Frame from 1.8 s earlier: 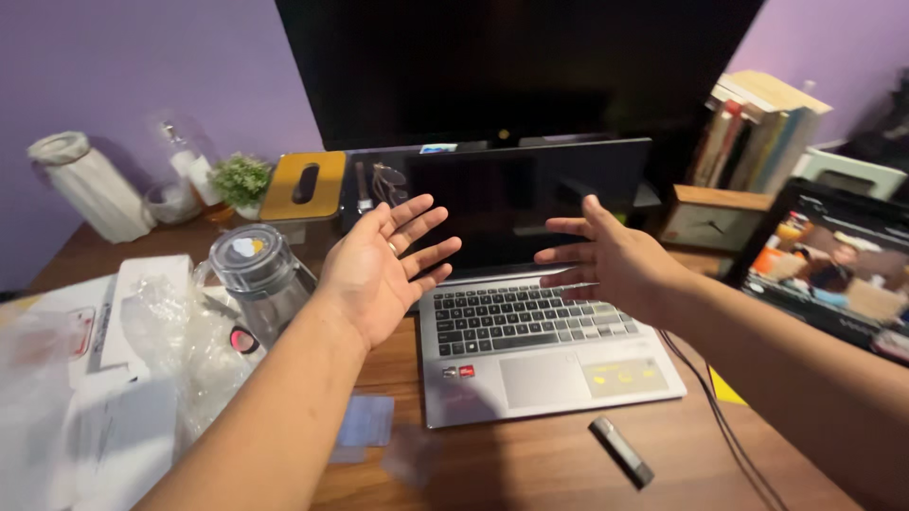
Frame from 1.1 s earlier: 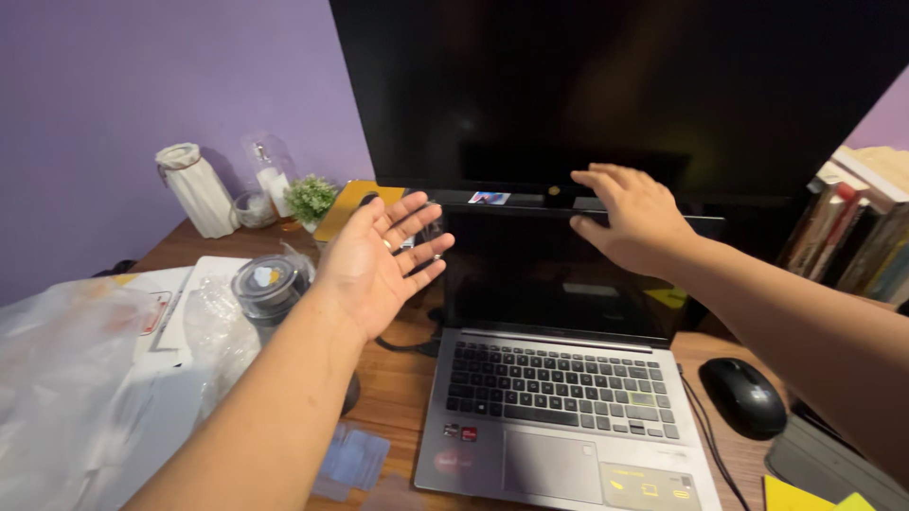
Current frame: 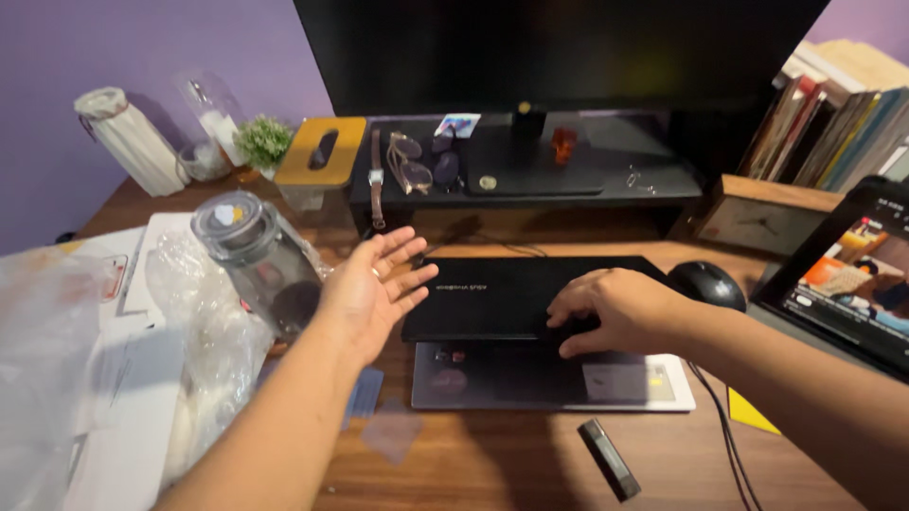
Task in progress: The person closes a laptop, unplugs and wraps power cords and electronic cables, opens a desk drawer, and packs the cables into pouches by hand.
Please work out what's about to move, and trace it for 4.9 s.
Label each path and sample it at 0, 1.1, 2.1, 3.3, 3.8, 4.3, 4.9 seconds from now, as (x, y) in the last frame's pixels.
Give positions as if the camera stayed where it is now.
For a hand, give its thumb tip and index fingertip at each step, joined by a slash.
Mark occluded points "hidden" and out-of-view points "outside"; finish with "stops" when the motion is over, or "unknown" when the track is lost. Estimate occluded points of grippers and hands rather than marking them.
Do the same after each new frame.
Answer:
black laptop charger with cord: (724, 426) (724, 426) (724, 426) (445, 230) (432, 231) (511, 240) (699, 343)
left hand: (381, 239)/(411, 233) (373, 275)/(401, 272) (420, 278)/(416, 266) (422, 284)/(420, 284) (402, 267)/(398, 271) (508, 250)/(505, 241) (526, 278)/(523, 278)
right hand: (565, 354)/(551, 321) (531, 364)/(516, 331) (518, 293)/(517, 260) (525, 300)/(521, 262) (527, 301)/(521, 264) (510, 254)/(495, 203) (692, 317)/(698, 325)

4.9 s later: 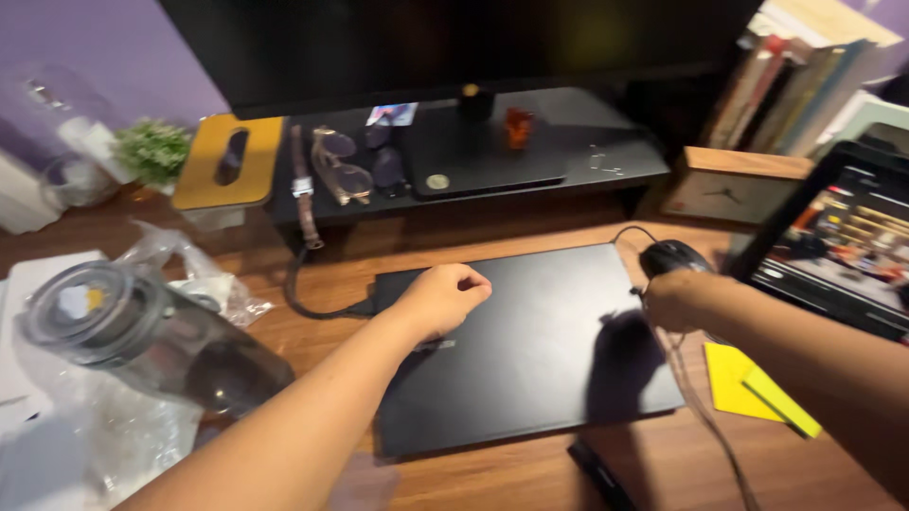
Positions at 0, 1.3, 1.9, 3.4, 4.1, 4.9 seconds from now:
black laptop charger with cord: (665, 326) (587, 325) (504, 281) outside outside outside
left hand: (489, 291)/(485, 288) (410, 328)/(420, 314) (465, 305)/(464, 289) outside outside outside
right hand: (661, 307)/(666, 314) (565, 301)/(560, 288) (488, 253)/(482, 244) outside outside outside

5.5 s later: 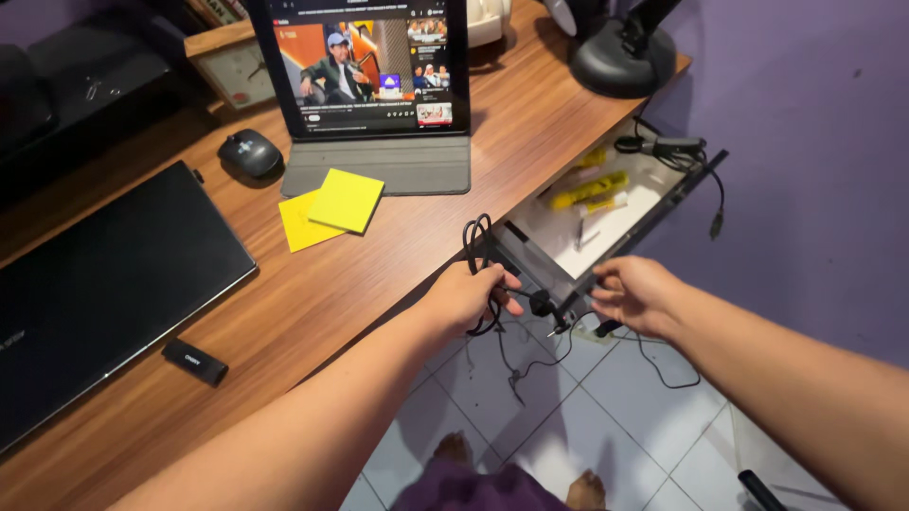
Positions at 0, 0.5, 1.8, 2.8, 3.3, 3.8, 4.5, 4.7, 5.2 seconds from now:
black laptop charger with cord: (486, 280) (485, 278) (580, 279) outside (716, 406) (820, 424) (667, 368) (650, 368) (617, 368)
dark desk drawer: (611, 220) (587, 200) (663, 224) stops
left hand: (500, 269)/(514, 286) (500, 261)/(516, 274) (609, 269)/(615, 289) outside (732, 356)/(717, 377) (842, 442)/(819, 390) (679, 357)/(677, 365) (661, 359)/(660, 363) (624, 360)/(620, 357)
right hand: (599, 270)/(597, 272) (571, 250)/(568, 242) (809, 465)/(844, 493) outside outside outside/(899, 383) (770, 369)/(748, 362) (743, 382)/(728, 378) (676, 415)/(683, 413)

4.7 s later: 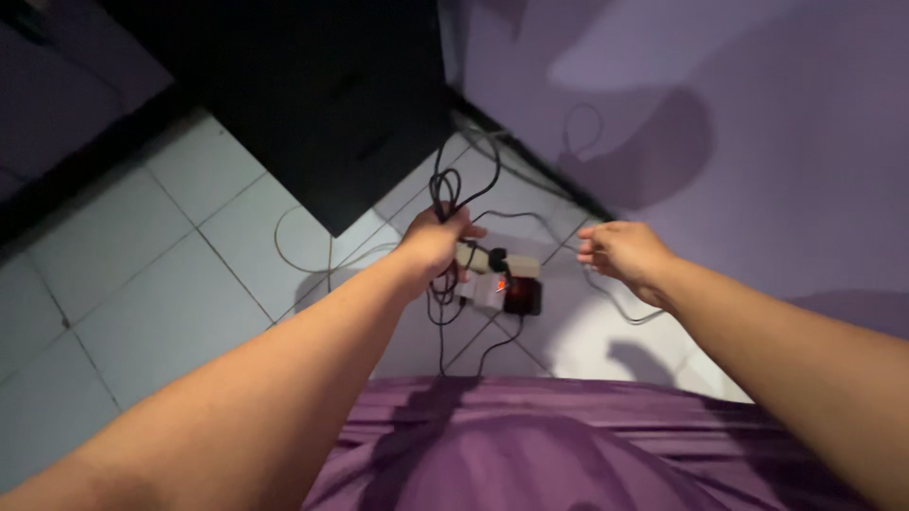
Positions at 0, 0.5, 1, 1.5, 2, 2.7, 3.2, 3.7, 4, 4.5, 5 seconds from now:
black laptop charger with cord: (452, 227) (437, 249) (436, 267) (491, 311) (490, 303) (507, 304) (511, 194) outside hidden hidden hidden
white power strip with red light: (500, 273) (500, 273) (500, 273) (493, 309) (500, 314) (506, 323) (430, 248) (430, 248) (430, 248) hidden hidden
left hand: (462, 207)/(471, 221) (440, 232)/(444, 235) (434, 238)/(441, 243) (463, 289)/(454, 279) (481, 308)/(492, 292) (500, 311)/(490, 304) (485, 186)/(471, 200) outside unknown
right hand: (597, 239)/(581, 239) (534, 313)/(550, 311) (528, 284)/(551, 274) (543, 293)/(546, 299) (537, 303)/(518, 292) (548, 310)/(534, 292) (580, 218)/(568, 181) outside unknown

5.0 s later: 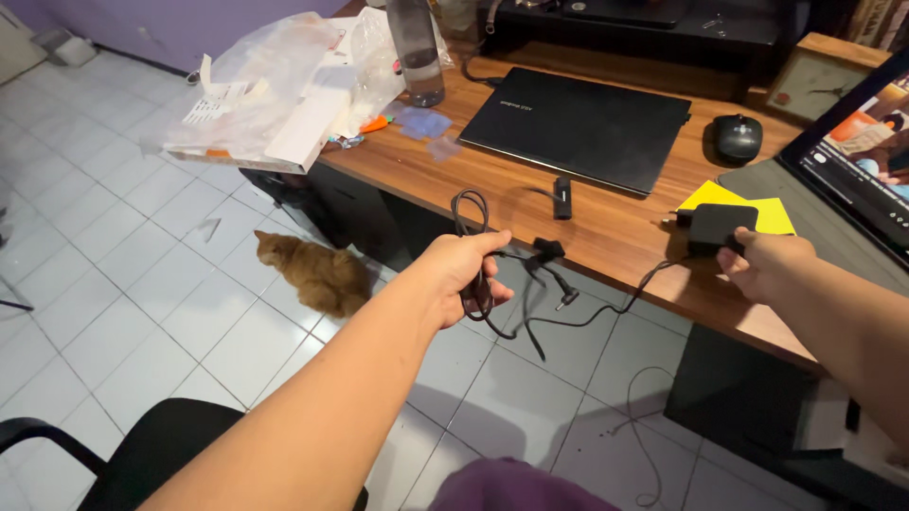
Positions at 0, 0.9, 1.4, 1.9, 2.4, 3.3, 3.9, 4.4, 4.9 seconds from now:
black laptop charger with cord: (518, 277) (576, 253) (584, 244) (614, 263) (622, 240) (682, 222) (715, 246) (676, 272) (796, 194)
left hand: (504, 231)/(492, 259) (616, 211)/(631, 249) (557, 161)/(605, 201) (590, 187)/(606, 203) (616, 163)/(581, 177) (628, 183)/(622, 176) (586, 195)/(590, 188) (666, 164)/(647, 137) (610, 277)/(595, 349)
right hand: (741, 229)/(750, 231) (655, 173)/(642, 179) (703, 128)/(681, 139) (687, 136)/(660, 162) (648, 138)/(624, 195) (721, 88)/(698, 128) (699, 130)/(660, 169) (624, 216)/(627, 236) (782, 71)/(755, 93)

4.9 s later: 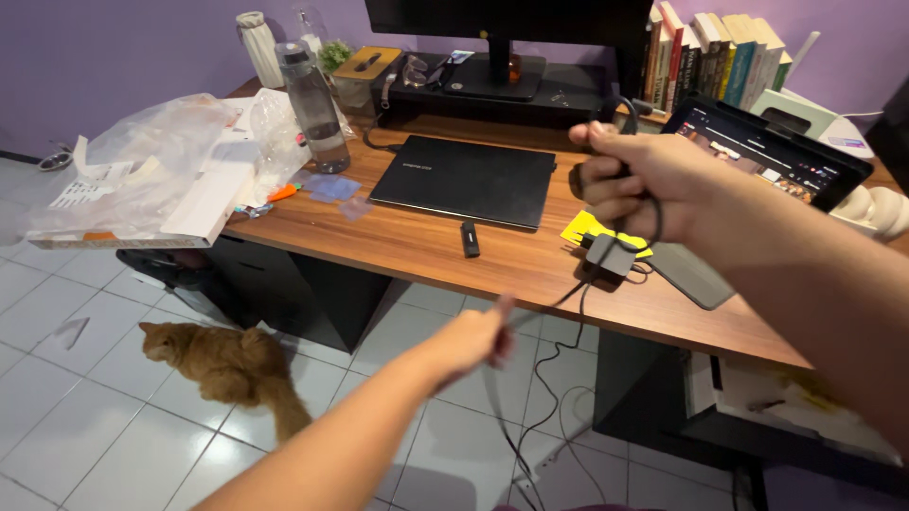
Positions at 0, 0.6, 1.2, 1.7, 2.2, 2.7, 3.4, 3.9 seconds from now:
black laptop charger with cord: (622, 206) (568, 274) (639, 216) (563, 269) (597, 224) (624, 252) (585, 238) (617, 223)
left hand: (512, 289)/(511, 354) (549, 181)/(547, 179) (504, 308)/(507, 359) (536, 173)/(533, 168) (512, 174)/(557, 217) (513, 246)/(505, 276) (500, 163)/(545, 200) (494, 239)/(500, 249)
right hand: (595, 124)/(582, 139) (525, 247)/(530, 260) (627, 132)/(623, 167) (515, 232)/(531, 247) (579, 170)/(573, 177) (568, 218)/(587, 244) (557, 198)/(545, 204) (566, 189)/(581, 214)

